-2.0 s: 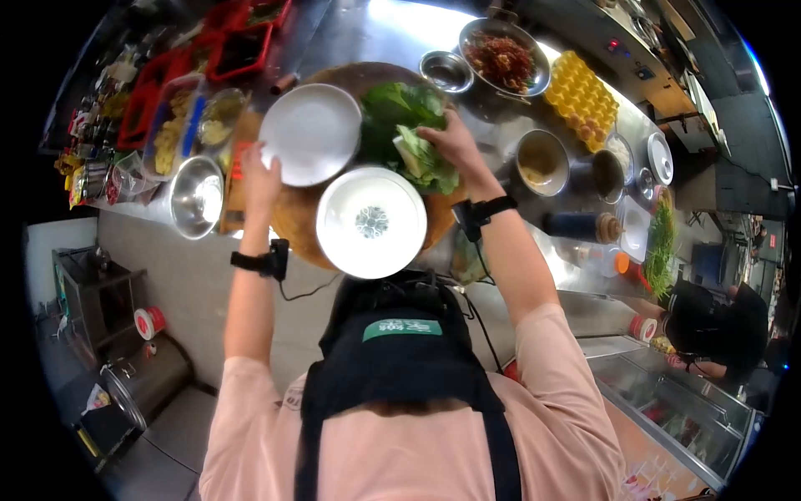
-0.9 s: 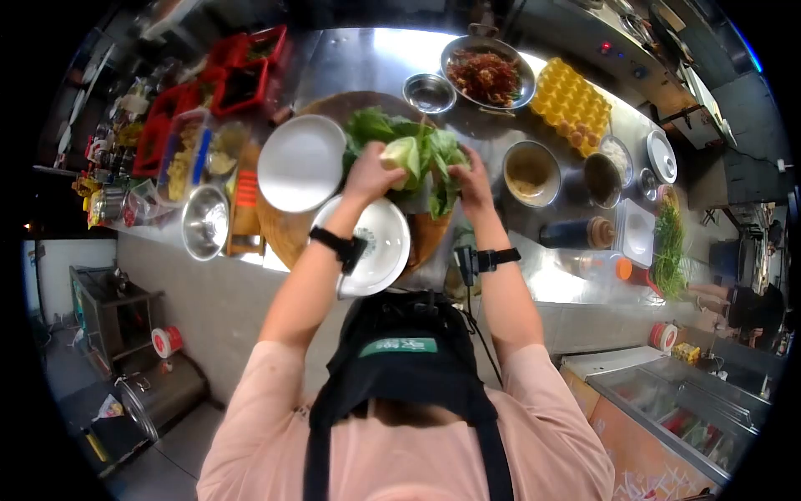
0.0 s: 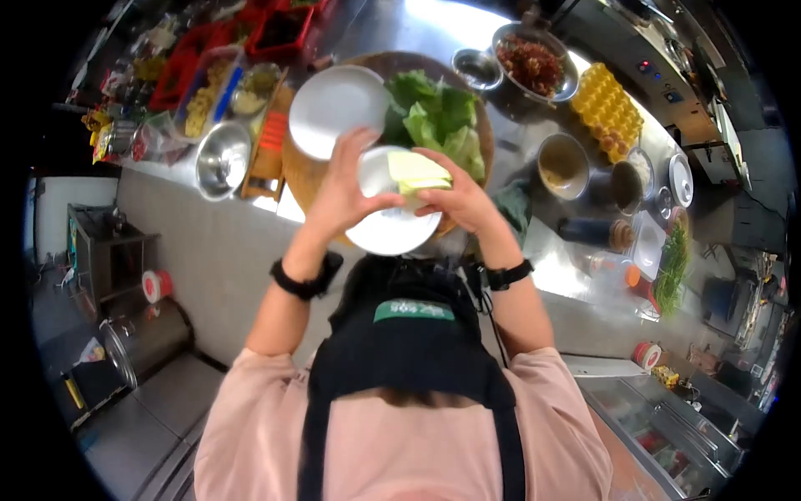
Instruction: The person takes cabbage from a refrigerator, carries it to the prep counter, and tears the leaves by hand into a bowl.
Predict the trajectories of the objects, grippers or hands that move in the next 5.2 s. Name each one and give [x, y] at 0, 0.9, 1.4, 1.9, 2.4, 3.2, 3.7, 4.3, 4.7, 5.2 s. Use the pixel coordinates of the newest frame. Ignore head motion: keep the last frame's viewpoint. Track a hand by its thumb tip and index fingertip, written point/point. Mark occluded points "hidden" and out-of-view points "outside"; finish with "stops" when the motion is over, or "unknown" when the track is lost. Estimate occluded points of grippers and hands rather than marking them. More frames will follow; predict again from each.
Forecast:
pale cabbage heart: [418, 173] [388, 210] [401, 194] [398, 194] [383, 200] [395, 187] [388, 208] [394, 190] [388, 189] [395, 188]
cabbage core piece: hidden hidden hidden hidden hidden hidden hidden hidden [420, 182] [469, 202]
left hand: [402, 203]/[383, 138] [387, 223]/[395, 182] [401, 215]/[399, 171] [392, 213]/[396, 177] [374, 199]/[387, 177] [387, 198]/[400, 173] [376, 211]/[405, 195] [384, 194]/[410, 170] [373, 196]/[407, 167] [382, 191]/[387, 149]
right hand: [420, 195]/[417, 153] [396, 224]/[401, 203] [396, 211]/[405, 181] [401, 211]/[410, 187] [403, 208]/[401, 190] [398, 203]/[415, 181] [419, 225]/[407, 196] [423, 202]/[432, 180] [429, 194]/[426, 182] [483, 211]/[485, 199]

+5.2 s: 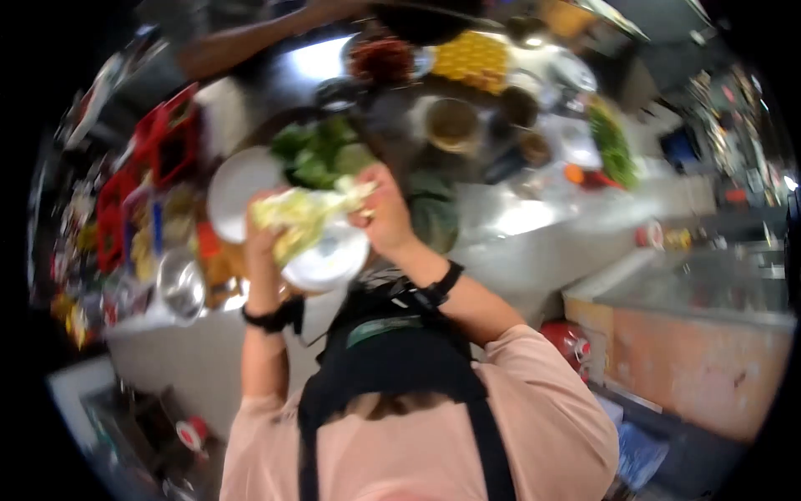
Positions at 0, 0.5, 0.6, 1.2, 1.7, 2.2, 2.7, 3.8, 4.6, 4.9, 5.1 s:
pale cabbage heart: [293, 218] [316, 251] [329, 248] [316, 229] [243, 263] [249, 264] [239, 250] [240, 259] [240, 262] [260, 266] [260, 266]
cabbage core piece: [354, 194] [733, 206] [727, 173] hidden hidden hidden hidden hidden hidden hidden hidden
left hand: [282, 225]/[274, 194] [278, 253]/[257, 231] [286, 253]/[264, 231] [283, 232]/[256, 216] [286, 241]/[271, 236] [304, 252]/[302, 231] [284, 229]/[287, 211] [300, 250]/[298, 226] [273, 264]/[264, 239] [298, 259]/[298, 226] [296, 256]/[299, 220]
right hand: [370, 194]/[365, 184] [723, 203]/[732, 209] [714, 174]/[729, 181] [387, 242]/[378, 221] [314, 251]/[303, 232] [311, 250]/[310, 226] [315, 222]/[308, 212] [307, 242]/[308, 217] [318, 247]/[314, 226] [342, 194]/[341, 165] [355, 165]/[361, 139]

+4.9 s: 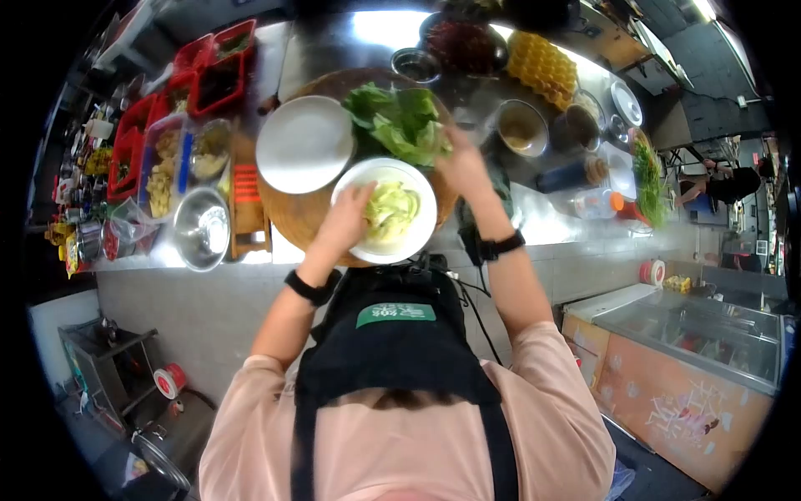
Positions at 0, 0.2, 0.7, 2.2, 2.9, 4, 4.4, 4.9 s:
large light green cabbage leaf: [422, 140] [425, 142] [433, 151] [434, 203] [443, 248] [437, 239] [452, 215] [429, 202]
left hand: [364, 221]/[373, 186] [365, 217]/[379, 180] [421, 174]/[417, 135] [428, 176]/[424, 157] [413, 227]/[407, 213] [417, 218]/[422, 201] [366, 175]/[364, 187] [413, 198]/[414, 192]
right hand: [429, 165]/[434, 136] [444, 140]/[455, 116] [445, 155]/[446, 144] [455, 223]/[460, 189] [443, 248]/[436, 228] [434, 200]/[428, 200] [469, 178]/[462, 179] [426, 192]/[423, 178]

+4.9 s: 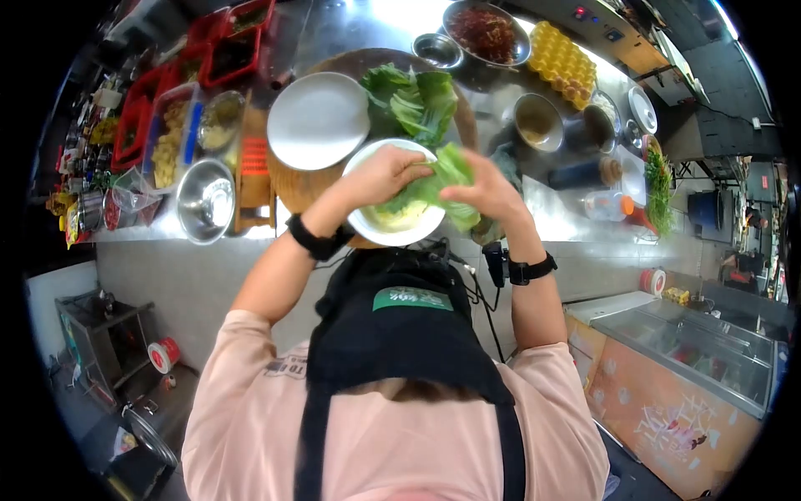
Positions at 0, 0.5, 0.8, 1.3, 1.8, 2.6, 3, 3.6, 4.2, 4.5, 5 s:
large light green cabbage leaf: [444, 187] [467, 190] [443, 193] [480, 195] [433, 201] [448, 201] [436, 174] [460, 198] [419, 191] [420, 204] [435, 204]
left hand: [432, 178]/[432, 173] [406, 177]/[401, 160] [434, 183]/[429, 175] [395, 156]/[395, 160] [408, 188]/[403, 177] [393, 196]/[399, 171] [421, 194]/[424, 184] [391, 207]/[386, 201] [412, 189]/[412, 170] [423, 178]/[419, 172] [357, 127]/[366, 126]
right hand: [446, 173]/[443, 159] [485, 176]/[475, 171] [457, 173]/[446, 167] [498, 169]/[486, 168] [423, 192]/[426, 182] [431, 181]/[438, 162] [438, 160]/[436, 146] [447, 212]/[439, 187] [428, 202]/[435, 182] [424, 186]/[425, 176] [451, 162]/[446, 174]

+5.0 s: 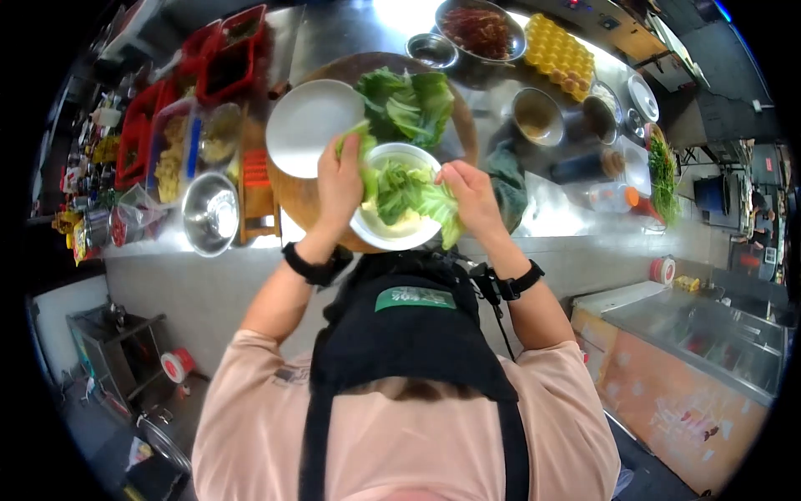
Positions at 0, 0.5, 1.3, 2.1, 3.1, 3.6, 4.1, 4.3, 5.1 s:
large light green cabbage leaf: [437, 205] [425, 191] [407, 196] [402, 191] [402, 191] [402, 191] hidden hidden hidden
small light green cabbage leaf: hidden [434, 101] [434, 101] [434, 101] [426, 91] [415, 158] [450, 162] [430, 174] [472, 150]
left hand: [350, 136]/[361, 134] [422, 188]/[419, 153] [432, 177]/[428, 180] [425, 188]/[426, 155] [401, 220]/[397, 173] [397, 169]/[393, 144] [392, 183]/[401, 181] [419, 190]/[425, 177] [379, 176]/[376, 165]
right hand: [448, 165]/[443, 177] [445, 175]/[440, 150] [443, 175]/[445, 173] [736, 210]/[748, 218] [403, 118]/[400, 100] [419, 149]/[409, 138] [457, 155]/[445, 152] [443, 160]/[423, 155] [466, 147]/[463, 141]

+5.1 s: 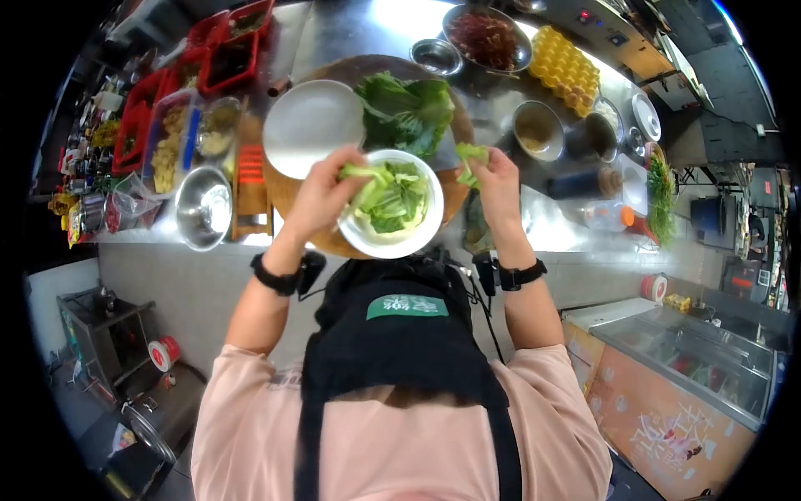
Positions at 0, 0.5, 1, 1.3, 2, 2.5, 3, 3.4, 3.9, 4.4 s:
small light green cabbage leaf: [468, 164] [401, 180] [394, 181] [394, 181] [394, 181] hidden hidden hidden hidden hidden
large dark green cabbage leaf: [384, 103] [384, 103] [384, 103] [402, 115] [421, 127] [429, 191] [452, 195] [427, 199] [451, 197] [476, 186]
broad dark green cabbage leaf: [423, 109] [417, 100] [422, 104] [440, 105] stops
left hand: [372, 186]/[370, 174] [396, 216]/[414, 189] [380, 148]/[381, 116] [378, 149]/[378, 123] [405, 113]/[420, 94] [417, 140]/[415, 138] [405, 188]/[395, 174] [410, 192]/[406, 152] [387, 173]/[378, 179] [399, 221]/[403, 184]
right hand: [462, 161]/[459, 154] [436, 118]/[443, 100] [460, 112]/[466, 106] [432, 104]/[424, 98] [434, 106]/[429, 98] [422, 145]/[429, 147] [461, 157]/[470, 160] [422, 185]/[437, 170] [475, 148]/[481, 145] [509, 144]/[519, 147]

